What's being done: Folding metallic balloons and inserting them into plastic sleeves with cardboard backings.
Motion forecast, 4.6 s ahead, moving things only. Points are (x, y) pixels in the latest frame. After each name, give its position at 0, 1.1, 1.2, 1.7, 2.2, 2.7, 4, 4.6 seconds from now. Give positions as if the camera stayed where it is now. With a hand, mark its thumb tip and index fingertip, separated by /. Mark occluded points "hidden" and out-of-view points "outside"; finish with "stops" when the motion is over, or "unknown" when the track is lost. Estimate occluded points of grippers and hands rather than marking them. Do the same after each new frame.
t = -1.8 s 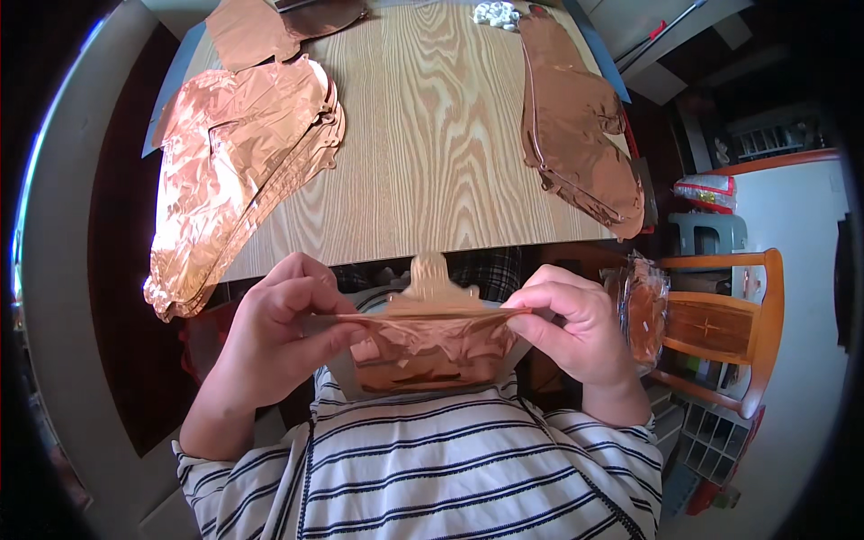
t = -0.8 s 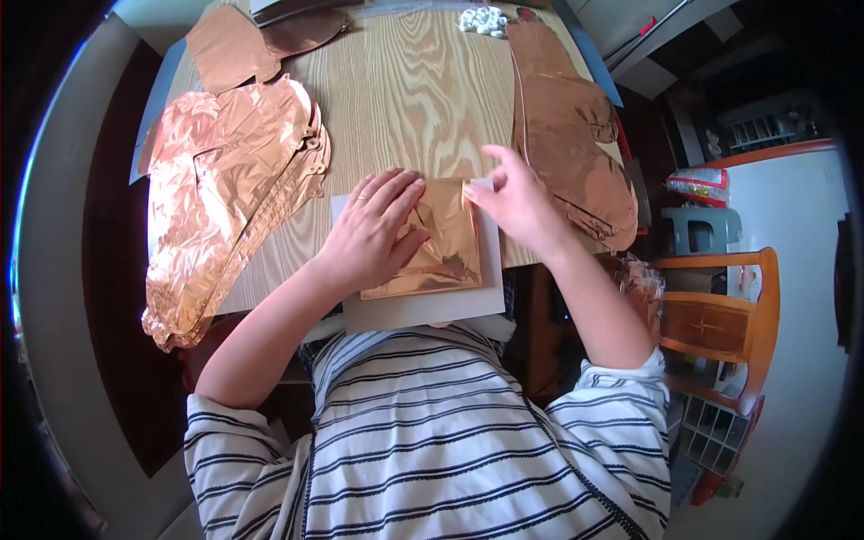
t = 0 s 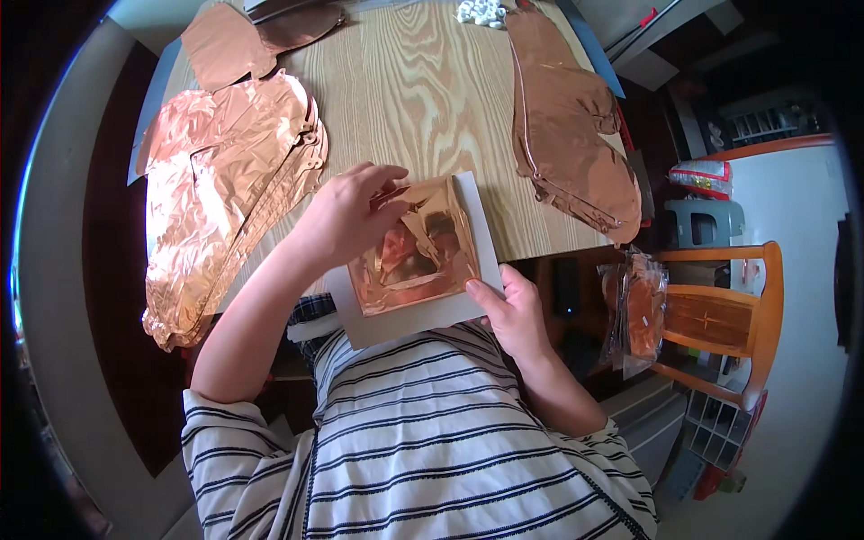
folded copper foil balloon: (409, 247) (419, 219) (422, 218) (417, 208) (413, 202) (403, 203) (401, 204) (408, 198)
white cardboard backing card: (413, 261) (419, 234) (420, 233) (411, 225) (402, 220) stops
left hand: (400, 210)/(399, 174) (416, 171)/(399, 148) (422, 202)/(422, 180) (423, 219)/(413, 168) (418, 220)/(404, 160) (406, 217)/(400, 159) (390, 222)/(362, 158) (421, 214)/(398, 149)
right hand: (469, 282)/(471, 284) (478, 254)/(501, 233) (478, 256)/(504, 230) (466, 250)/(499, 216) (421, 286)/(436, 246) (383, 199)/(406, 144) (498, 244)/(514, 256) (481, 255)/(466, 270)

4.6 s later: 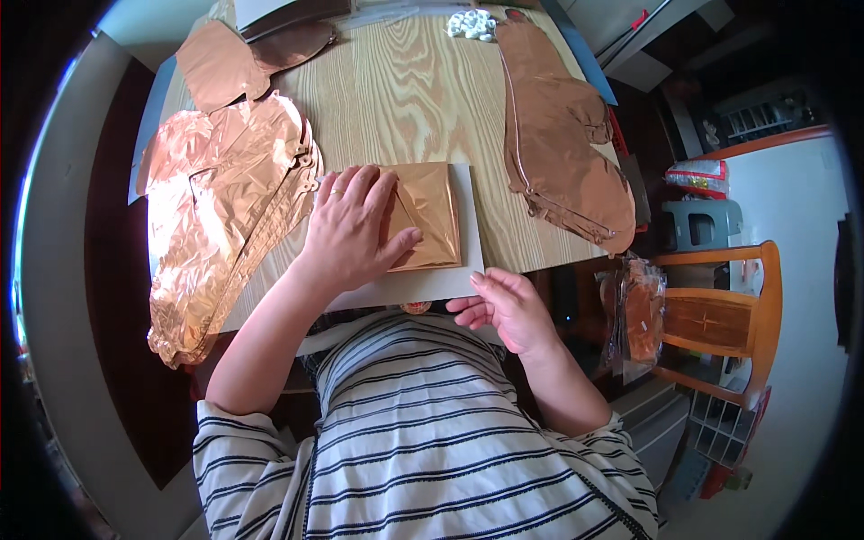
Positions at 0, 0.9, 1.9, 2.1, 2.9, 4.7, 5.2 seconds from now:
white cardboard backing card: (400, 236) (593, 110) (407, 199) (410, 199) (430, 199) stops
left hand: (415, 234)/(391, 170) (420, 250)/(393, 183) (391, 226)/(369, 174) (389, 223)/(370, 173) (386, 211)/(377, 165) stops
right hand: (475, 272)/(461, 286) (628, 193)/(622, 183) (476, 243)/(469, 247) (471, 233)/(461, 242) (455, 196)/(454, 205) (457, 214)/(460, 223) (453, 201)/(453, 216)

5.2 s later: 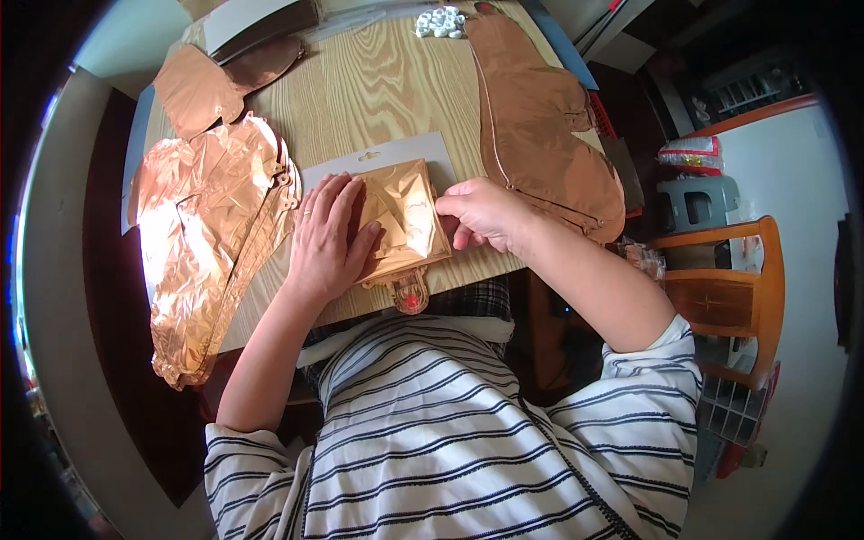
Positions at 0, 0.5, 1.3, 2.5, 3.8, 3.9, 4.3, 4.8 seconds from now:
folded copper foil balloon: (389, 224) (389, 224) (388, 224) (372, 209) (379, 235) (384, 235) (392, 233) (403, 227)
left hand: (370, 224)/(357, 178) (369, 225)/(357, 179) (385, 239)/(360, 184) (406, 264)/(408, 209) (411, 162)/(400, 172) (416, 161)/(405, 171) (423, 162)/(413, 139) (351, 245)/(362, 223)
right hand: (433, 205)/(434, 220) (438, 208)/(448, 218) (434, 206)/(434, 213) (428, 186)/(432, 184) (436, 239)/(432, 245) (435, 233)/(435, 240) (440, 230)/(434, 235) (460, 187)/(442, 188)

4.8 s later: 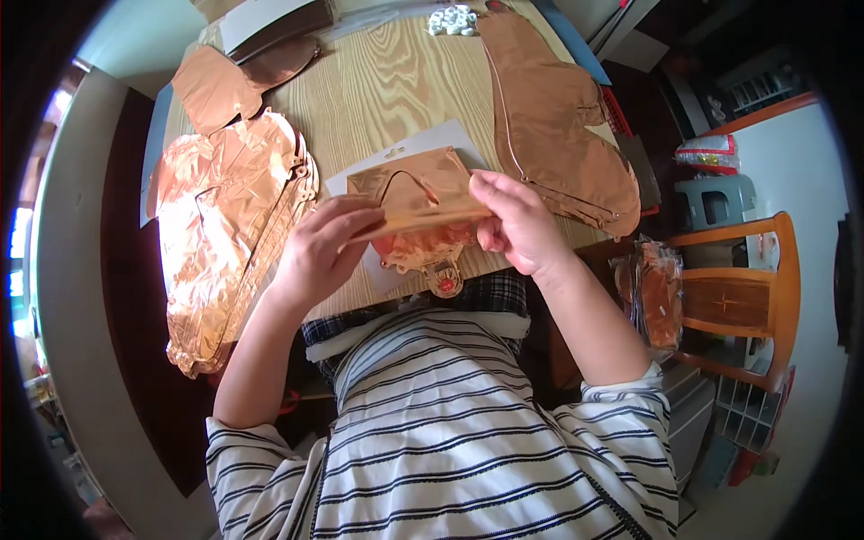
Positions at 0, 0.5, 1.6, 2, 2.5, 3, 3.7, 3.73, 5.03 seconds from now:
folded copper foil balloon: (419, 216) (404, 176) (413, 270) (407, 278) (411, 277) (415, 277) (415, 278) (416, 278) (411, 248)
left hand: (368, 233)/(379, 211) (337, 135)/(346, 130) (348, 279)/(328, 238) (363, 281)/(370, 287) (384, 289)/(381, 268) (392, 295)/(387, 263) (390, 296)/(386, 272) (390, 297)/(386, 272) (378, 261)/(332, 207)
right hand: (474, 177)/(458, 179) (459, 130)/(455, 146) (466, 280)/(458, 292) (461, 281)/(444, 298) (463, 275)/(454, 287) (468, 265)/(457, 276) (470, 308)/(467, 317) (473, 308)/(467, 315) (454, 248)/(455, 212)

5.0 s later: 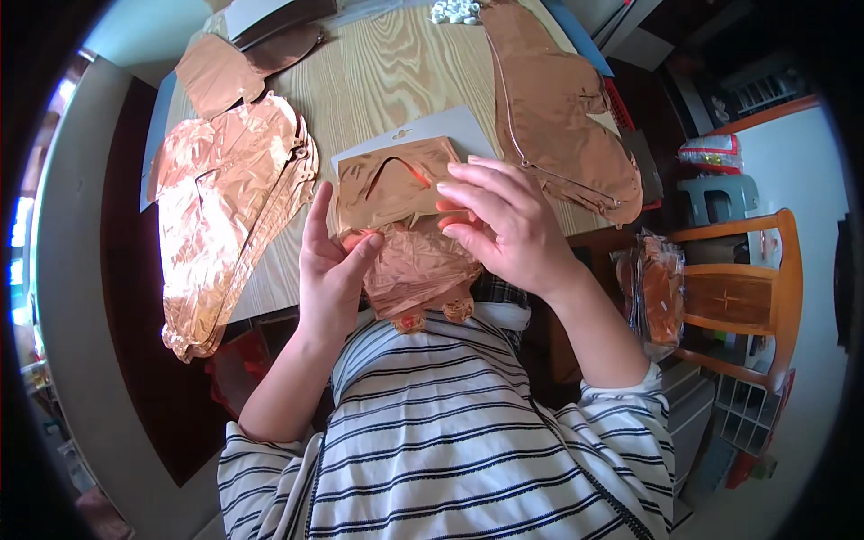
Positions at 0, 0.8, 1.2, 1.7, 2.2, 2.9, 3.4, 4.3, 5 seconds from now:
folded copper foil balloon: (408, 227) (396, 206) (386, 197) (394, 180) (384, 157) (387, 157) (382, 153) (397, 152) (400, 153)
left hand: (375, 240)/(330, 187) (367, 206)/(320, 154) (343, 184)/(305, 135) (371, 136)/(355, 118) (327, 120)/(331, 91) (383, 92)/(378, 78) (318, 99)/(322, 89) (325, 113)/(321, 106) (364, 146)/(356, 101)
right hand: (452, 228)/(452, 190) (444, 183)/(439, 165) (433, 159)/(431, 149) (412, 108)/(418, 104) (417, 90)/(423, 88) (414, 82)/(416, 78) (416, 77)/(421, 75) (432, 74)/(434, 70) (437, 78)/(436, 73)

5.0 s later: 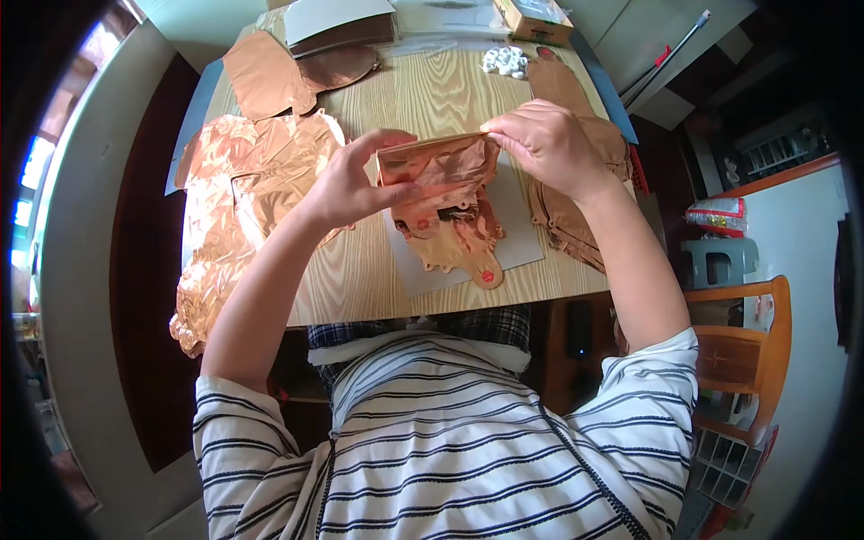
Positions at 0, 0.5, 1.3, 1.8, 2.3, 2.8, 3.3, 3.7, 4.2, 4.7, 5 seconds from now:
folded copper foil balloon: (445, 200) (444, 177) (431, 203) (430, 212) (428, 223) (434, 224) (433, 231) (435, 233) (436, 227) (441, 229) (444, 243)
left hand: (413, 187)/(410, 140) (411, 170)/(412, 171) (395, 175)/(392, 172) (383, 176)/(391, 163) (368, 196)/(391, 184) (438, 182)/(429, 162) (453, 193)/(426, 182) (468, 195)/(442, 182) (444, 197)/(438, 179) (450, 195)/(428, 159) (470, 209)/(495, 189)
right hand: (492, 136)/(492, 131) (489, 105)/(491, 102) (490, 145)/(489, 138) (482, 212)/(484, 202) (482, 253)/(477, 241) (486, 257)/(481, 242) (492, 262)/(484, 243) (497, 267)/(490, 248) stops

